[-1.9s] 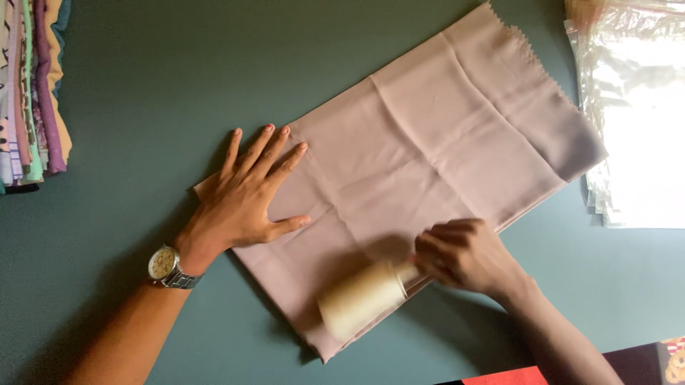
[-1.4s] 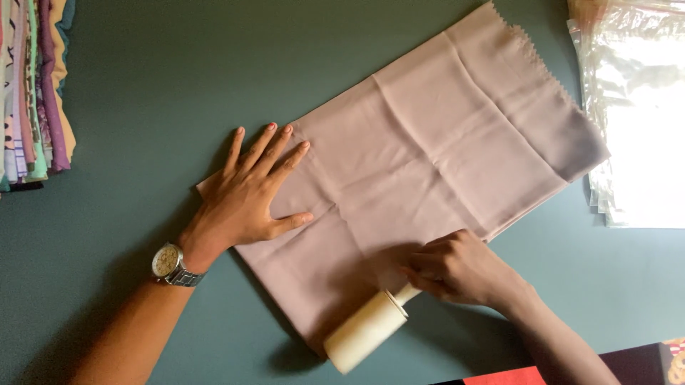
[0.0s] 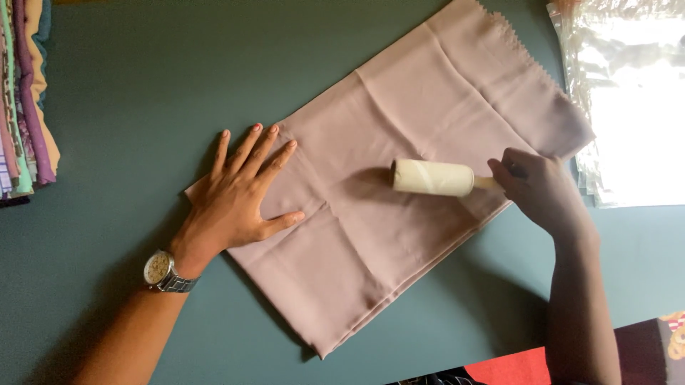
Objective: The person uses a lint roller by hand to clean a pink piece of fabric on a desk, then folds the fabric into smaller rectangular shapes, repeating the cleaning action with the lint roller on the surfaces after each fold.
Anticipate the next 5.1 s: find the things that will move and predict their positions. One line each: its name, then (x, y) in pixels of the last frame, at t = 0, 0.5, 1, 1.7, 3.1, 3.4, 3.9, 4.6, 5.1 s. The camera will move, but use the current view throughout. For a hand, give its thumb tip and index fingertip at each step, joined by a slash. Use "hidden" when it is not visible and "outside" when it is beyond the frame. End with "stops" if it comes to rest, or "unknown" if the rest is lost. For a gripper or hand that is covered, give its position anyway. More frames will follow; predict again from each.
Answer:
white lint roller: (452, 180) (459, 241) (405, 147) (356, 172) (269, 224) (295, 218) (399, 163) (416, 136) (417, 143)
left hand: (301, 216)/(293, 141) (301, 216)/(293, 141) (287, 205)/(281, 143) (220, 128)/(237, 138) (140, 104)/(183, 124) (149, 109)/(187, 131) (312, 203)/(307, 145) (320, 221)/(320, 170) (273, 255)/(250, 184)
right hand: (494, 165)/(523, 186) (497, 202)/(514, 209) (445, 184)/(441, 153) (392, 224)/(382, 199) (328, 247)/(307, 226) (353, 233)/(331, 213) (440, 180)/(429, 164) (450, 164)/(449, 150) (451, 169)/(448, 158)

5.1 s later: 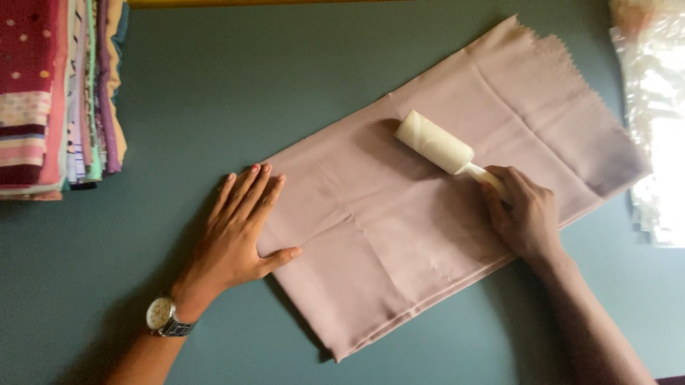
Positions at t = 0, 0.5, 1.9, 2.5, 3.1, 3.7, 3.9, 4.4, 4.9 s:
white lint roller: (451, 155) (357, 254) (308, 151) (526, 65) (573, 62) (586, 155) (680, 149) (676, 164) (404, 253)
left hand: (298, 253)/(284, 183) (302, 277)/(266, 170) (299, 257)/(225, 169) (305, 264)/(285, 190) (307, 269)/(286, 189) (303, 264)/(285, 184) (302, 264)/(285, 183) (304, 261)/(289, 179) (309, 264)/(300, 193)
right hand: (485, 184)/(483, 172) (398, 257)/(403, 227) (365, 157)/(386, 156) (546, 104)/(568, 111) (602, 103)/(588, 123) (626, 206)/(615, 193) (667, 205)/(683, 206) (650, 224)/(673, 223) (436, 239)/(448, 233)

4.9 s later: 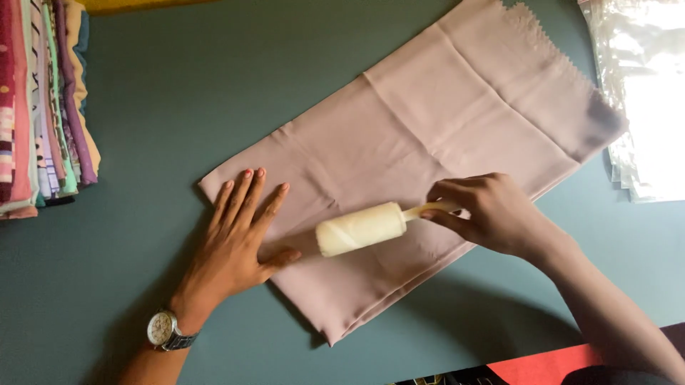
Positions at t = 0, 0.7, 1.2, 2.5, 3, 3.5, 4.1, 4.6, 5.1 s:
white lint roller: (383, 222) (450, 234) (486, 212) (622, 154) (611, 141) stops
pink fabric with zigzag edge: (409, 168) (409, 168) (409, 168) (409, 168) (409, 168) (345, 175) (342, 172) stops
left hand: (301, 254)/(285, 184) (296, 257)/(281, 187) (295, 253)/(283, 185) (241, 269)/(230, 194) (192, 206)/(143, 159) (166, 202)/(154, 179) (137, 192)/(133, 160) (156, 187)/(126, 158) (162, 188)/(139, 162)
right hand: (423, 216)/(435, 209) (501, 212)/(504, 229) (522, 230)/(551, 254) (627, 208)/(630, 227) (507, 203)/(524, 163) (534, 156)/(552, 126) (549, 151)/(570, 119) (543, 152)/(563, 121) (420, 215)/(407, 197)

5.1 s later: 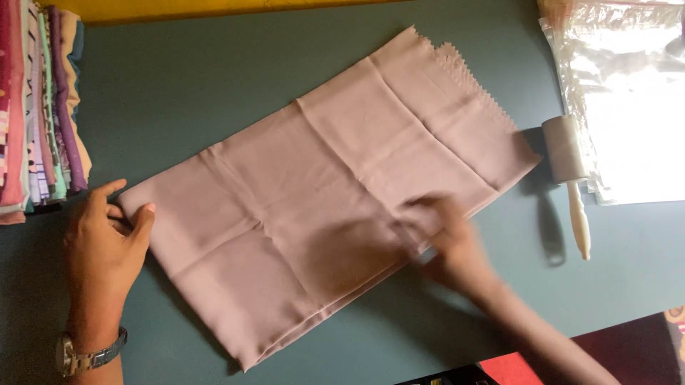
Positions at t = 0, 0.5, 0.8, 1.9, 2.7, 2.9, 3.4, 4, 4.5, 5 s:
pink fabric with zigzag edge: (329, 195) (330, 195) (331, 195) (335, 192) (314, 211) (334, 199) (378, 160) (377, 162) (386, 161) (386, 161)
left hand: (147, 211)/(124, 184) (142, 206)/(127, 199) (134, 206)/(123, 195) (124, 209)/(144, 186) (90, 223)/(123, 212) (121, 203)/(137, 195) (375, 24)/outside (402, 52)/(421, 38) (403, 64)/(420, 36) (342, 168)/(337, 114)
right hand: (406, 235)/(394, 218) (268, 353)/(245, 357) (255, 354)/(243, 351) (244, 358)/(252, 360) outside/(269, 378) (369, 363)/(356, 357) (489, 188)/(478, 188) (503, 180)/(493, 174) (498, 179)/(504, 157) (434, 210)/(442, 162)

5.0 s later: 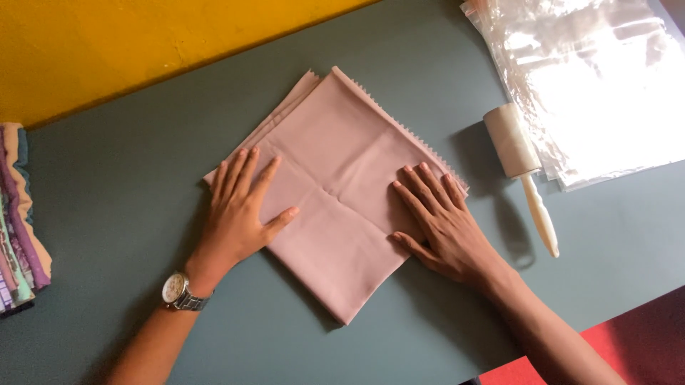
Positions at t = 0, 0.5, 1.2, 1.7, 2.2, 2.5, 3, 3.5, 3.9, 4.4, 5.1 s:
white lint roller: (519, 159) (519, 159) (519, 159) (519, 159) (519, 159) (519, 159) (519, 159) (522, 158) (447, 194) (319, 222) (294, 247)
pink fabric with zigzag edge: (335, 194) (335, 194) (335, 194) (335, 194) (335, 194) (344, 202) (324, 246) (315, 250) stops
left hand: (294, 212)/(277, 161) (291, 211)/(264, 156) (327, 264)/(329, 203) (328, 264)/(330, 203) (381, 328)/(394, 266) (358, 338)/(382, 282) (331, 300)/(331, 271) (409, 268)/(414, 220) (301, 207)/(306, 190) (260, 184)/(262, 161) (252, 182)/(257, 157)
right hand: (394, 236)/(393, 185) (405, 229)/(412, 174) (403, 233)/(409, 179) (402, 234)/(407, 179) (405, 233)/(405, 177) (403, 250)/(407, 192) (454, 253)/(466, 210) (558, 229)/(558, 200) (492, 223)/(497, 213) (383, 256)/(375, 230) (353, 270)/(366, 272)

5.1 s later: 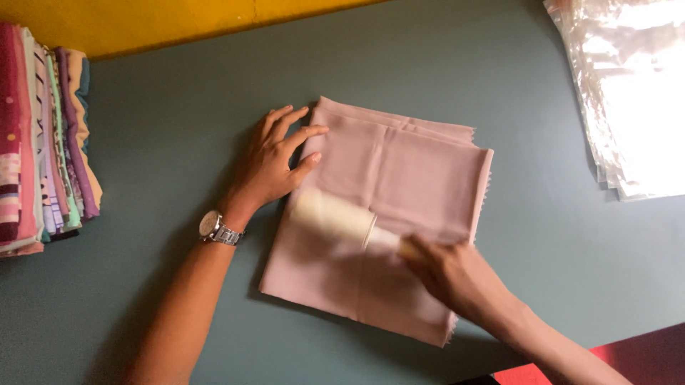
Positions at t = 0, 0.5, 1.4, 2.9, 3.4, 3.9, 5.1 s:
white lint roller: (355, 226) (430, 258) (528, 177) (574, 146) stops
left hand: (316, 155)/(325, 132) (315, 158)/(322, 133) (421, 341)/(446, 278) (431, 350)/(457, 284) (421, 345)/(447, 280) (418, 347)/(444, 278) (425, 289)/(430, 219)
right hand: (407, 258)/(420, 261) (484, 284)/(470, 279) (563, 228)/(565, 222) (586, 194)/(598, 190) (584, 198)/(592, 191) (588, 201)/(597, 186) (484, 215)/(501, 213)

